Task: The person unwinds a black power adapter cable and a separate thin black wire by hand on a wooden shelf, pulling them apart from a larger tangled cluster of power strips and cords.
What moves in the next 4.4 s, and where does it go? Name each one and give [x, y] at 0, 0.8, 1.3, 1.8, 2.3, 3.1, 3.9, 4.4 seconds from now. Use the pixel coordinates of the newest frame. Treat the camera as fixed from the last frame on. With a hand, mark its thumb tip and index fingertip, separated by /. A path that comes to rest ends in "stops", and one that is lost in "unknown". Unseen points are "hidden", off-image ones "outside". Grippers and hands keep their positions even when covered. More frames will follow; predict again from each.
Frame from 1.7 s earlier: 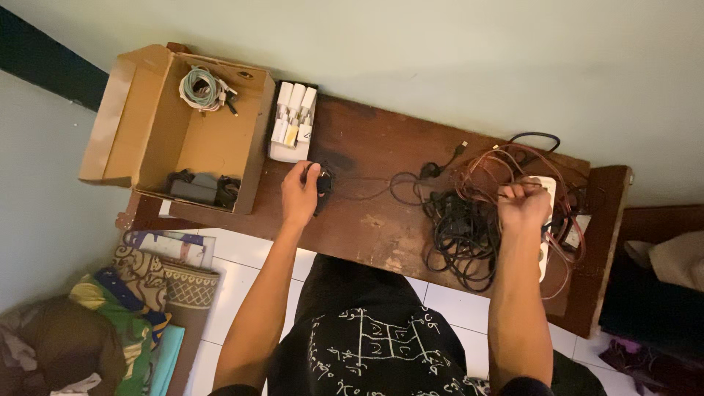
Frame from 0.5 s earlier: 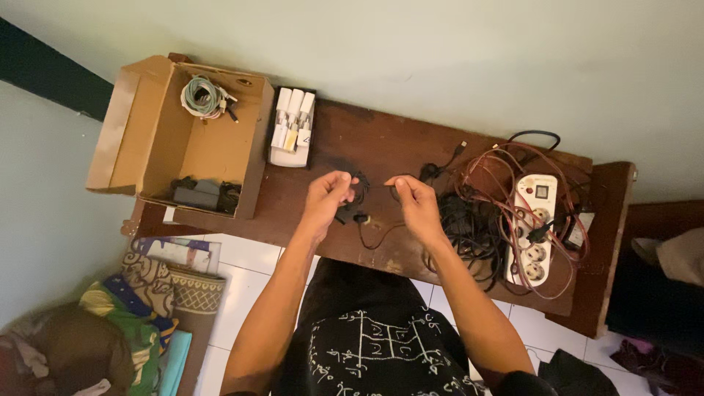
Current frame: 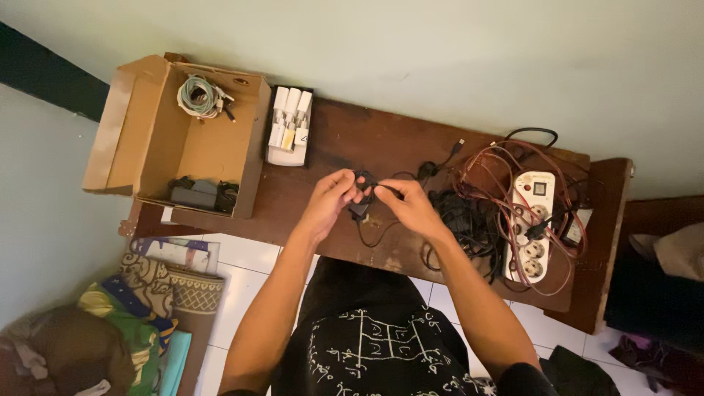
black power adapter with coiled thin cable: [361, 189] [334, 189] [345, 197] stops
left hand: [351, 172]/[358, 185] [321, 172]/[328, 189] [331, 176]/[339, 191] [339, 183]/[345, 197] [342, 181]/[342, 196] [345, 181]/[346, 186] [349, 184]/[352, 185] [343, 183]/[346, 181]
right hand: [375, 191]/[372, 190] [359, 238]/[367, 222] [367, 214]/[365, 203] [385, 179]/[373, 177] [362, 213]/[358, 231] [367, 191]/[366, 195] [372, 192]/[371, 196] [365, 192]/[369, 193]

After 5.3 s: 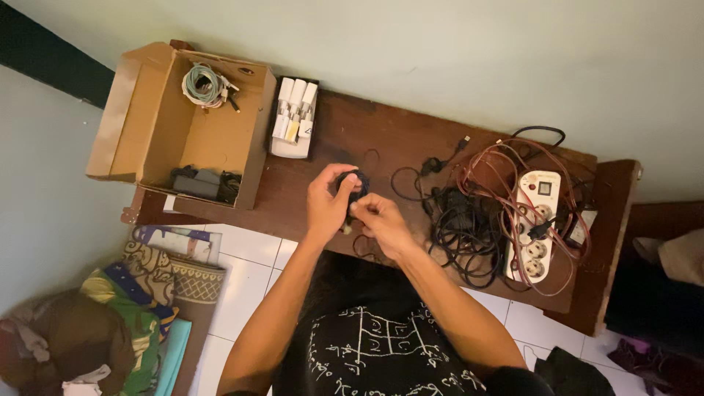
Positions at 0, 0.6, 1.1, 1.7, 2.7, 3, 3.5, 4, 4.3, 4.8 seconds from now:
black power adapter with coiled thin cable: [354, 187] [330, 173] [335, 174] [355, 174] [323, 175] [343, 186] [322, 190] [331, 170] [370, 185] [298, 166]
left hand: [353, 175]/[353, 169] [318, 157]/[317, 146] [322, 158]/[326, 152] [347, 168]/[346, 162] [311, 164]/[312, 154] [331, 175]/[335, 166] [302, 165]/[306, 170] [344, 174]/[336, 148] [352, 174]/[353, 190] [288, 161]/[295, 180]
right hand: [354, 207]/[357, 212] [384, 206]/[389, 210] [417, 211]/[430, 222] [351, 227]/[339, 217] [428, 161]/[439, 149] [360, 191]/[360, 179] [396, 168]/[394, 170] [408, 163]/[411, 160] [367, 165]/[368, 166] [461, 140]/[463, 136]

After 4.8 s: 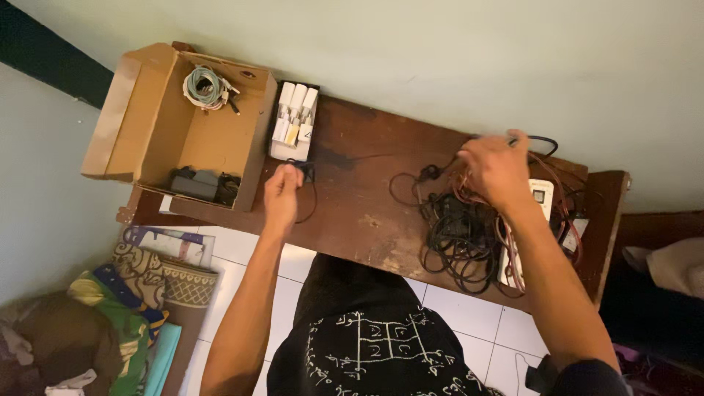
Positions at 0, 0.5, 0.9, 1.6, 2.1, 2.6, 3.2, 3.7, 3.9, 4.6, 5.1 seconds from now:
black power adapter with coiled thin cable: [301, 172] [296, 174] [298, 168] [352, 201] [361, 207] [370, 206] [373, 204] [382, 207] [379, 202] [335, 193] [335, 192]
left hand: [291, 166]/[297, 185] [278, 160]/[289, 171] [285, 162]/[280, 147] [356, 211]/[351, 202] [367, 214]/[361, 199] [371, 205]/[366, 198] [364, 206]/[363, 198] [382, 206]/[377, 201] [373, 198]/[363, 197] [330, 183]/[326, 180] [331, 181]/[327, 179]
right hand: [462, 149]/[464, 146] [543, 140]/[541, 148] [519, 174]/[513, 176] [369, 203]/[362, 206] [376, 208]/[369, 206] [387, 205]/[385, 197] [387, 199]/[377, 188] [385, 213]/[384, 190] [394, 214]/[390, 195] [438, 192]/[435, 169] [412, 192]/[404, 193]

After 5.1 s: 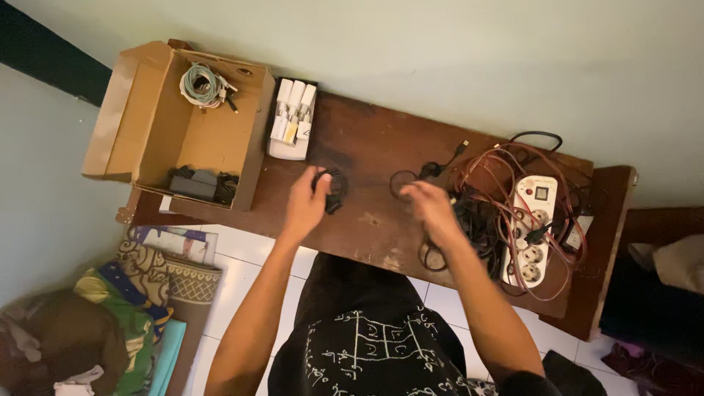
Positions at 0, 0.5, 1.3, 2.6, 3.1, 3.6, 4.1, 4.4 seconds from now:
black power adapter with coiled thin cable: [332, 188] [328, 186] [336, 185] [312, 180] [262, 168] [353, 196] [367, 192] [371, 192]
left hand: [328, 177]/[325, 174] [323, 170]/[327, 164] [330, 174]/[330, 162] [300, 156]/[306, 159] [234, 144]/[247, 150] [337, 172]/[347, 175] [363, 178]/[368, 173] [366, 181]/[367, 175]
right hand: [411, 187]/[403, 188] [481, 197]/[492, 165] [392, 186]/[385, 194] [464, 179]/[456, 183] [528, 168]/[516, 182] [406, 198]/[401, 187] [393, 188]/[381, 188] [380, 194]/[374, 190]

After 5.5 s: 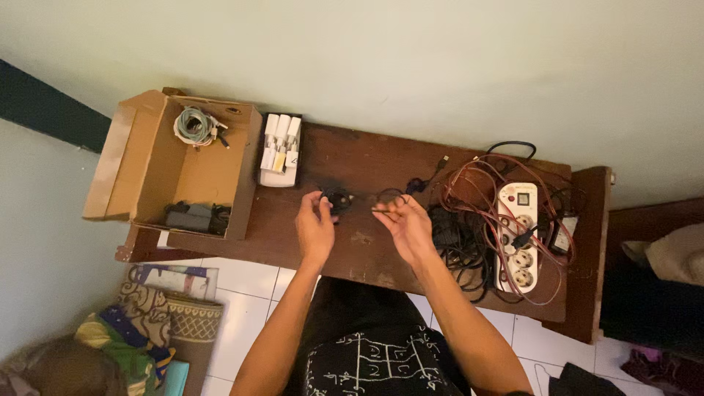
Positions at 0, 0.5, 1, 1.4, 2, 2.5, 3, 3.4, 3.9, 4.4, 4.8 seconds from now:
black power adapter with coiled thin cable: [334, 202] [291, 205] [332, 206] [340, 199] [359, 223] [338, 212] [333, 206] [339, 209] [348, 218] stops
left hand: [325, 198]/[324, 194] [280, 201]/[284, 194] [318, 197]/[321, 188] [329, 195]/[332, 183] [348, 209]/[353, 211] [330, 187]/[326, 210] [315, 190]/[325, 210] [324, 196]/[332, 209] [335, 199]/[343, 211] [335, 201]/[343, 214] [342, 217]/[356, 220]
right hand: [398, 205]/[401, 206] [549, 198]/[549, 189] [397, 216]/[404, 187] [374, 209]/[369, 209] [368, 208]/[364, 207] [391, 198]/[390, 189] [346, 273]/[342, 253] [376, 246]/[374, 236] [369, 218]/[363, 210] [360, 222]/[350, 220] [366, 212]/[358, 211]

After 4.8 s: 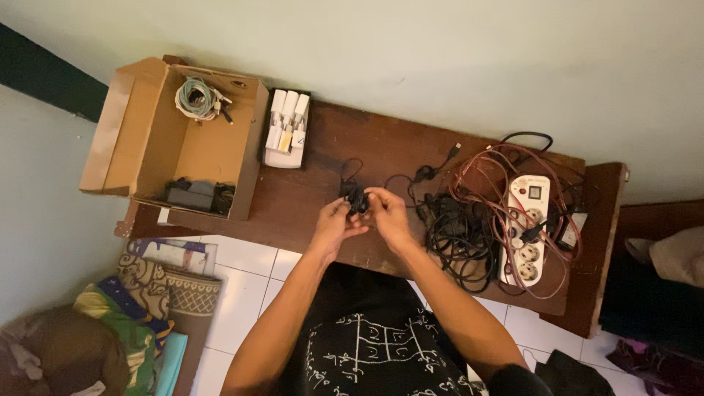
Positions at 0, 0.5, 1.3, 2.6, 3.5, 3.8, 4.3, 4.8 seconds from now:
black power adapter with coiled thin cable: [354, 199] [366, 211] [363, 209] [359, 204] [356, 203] [357, 205] [343, 195] [340, 198]
left hand: [346, 200]/[360, 204] [357, 213]/[366, 202] [357, 202]/[353, 204] [354, 191]/[354, 200] [346, 203]/[347, 201] [342, 199]/[349, 195] [334, 193]/[336, 196] [330, 192]/[335, 193]
right hand: [370, 196]/[362, 194] [377, 202]/[367, 204] [371, 221]/[365, 208] [366, 200]/[366, 209] [369, 206]/[364, 213] [368, 207]/[364, 212] [375, 206]/[371, 206] [413, 194]/[410, 202]

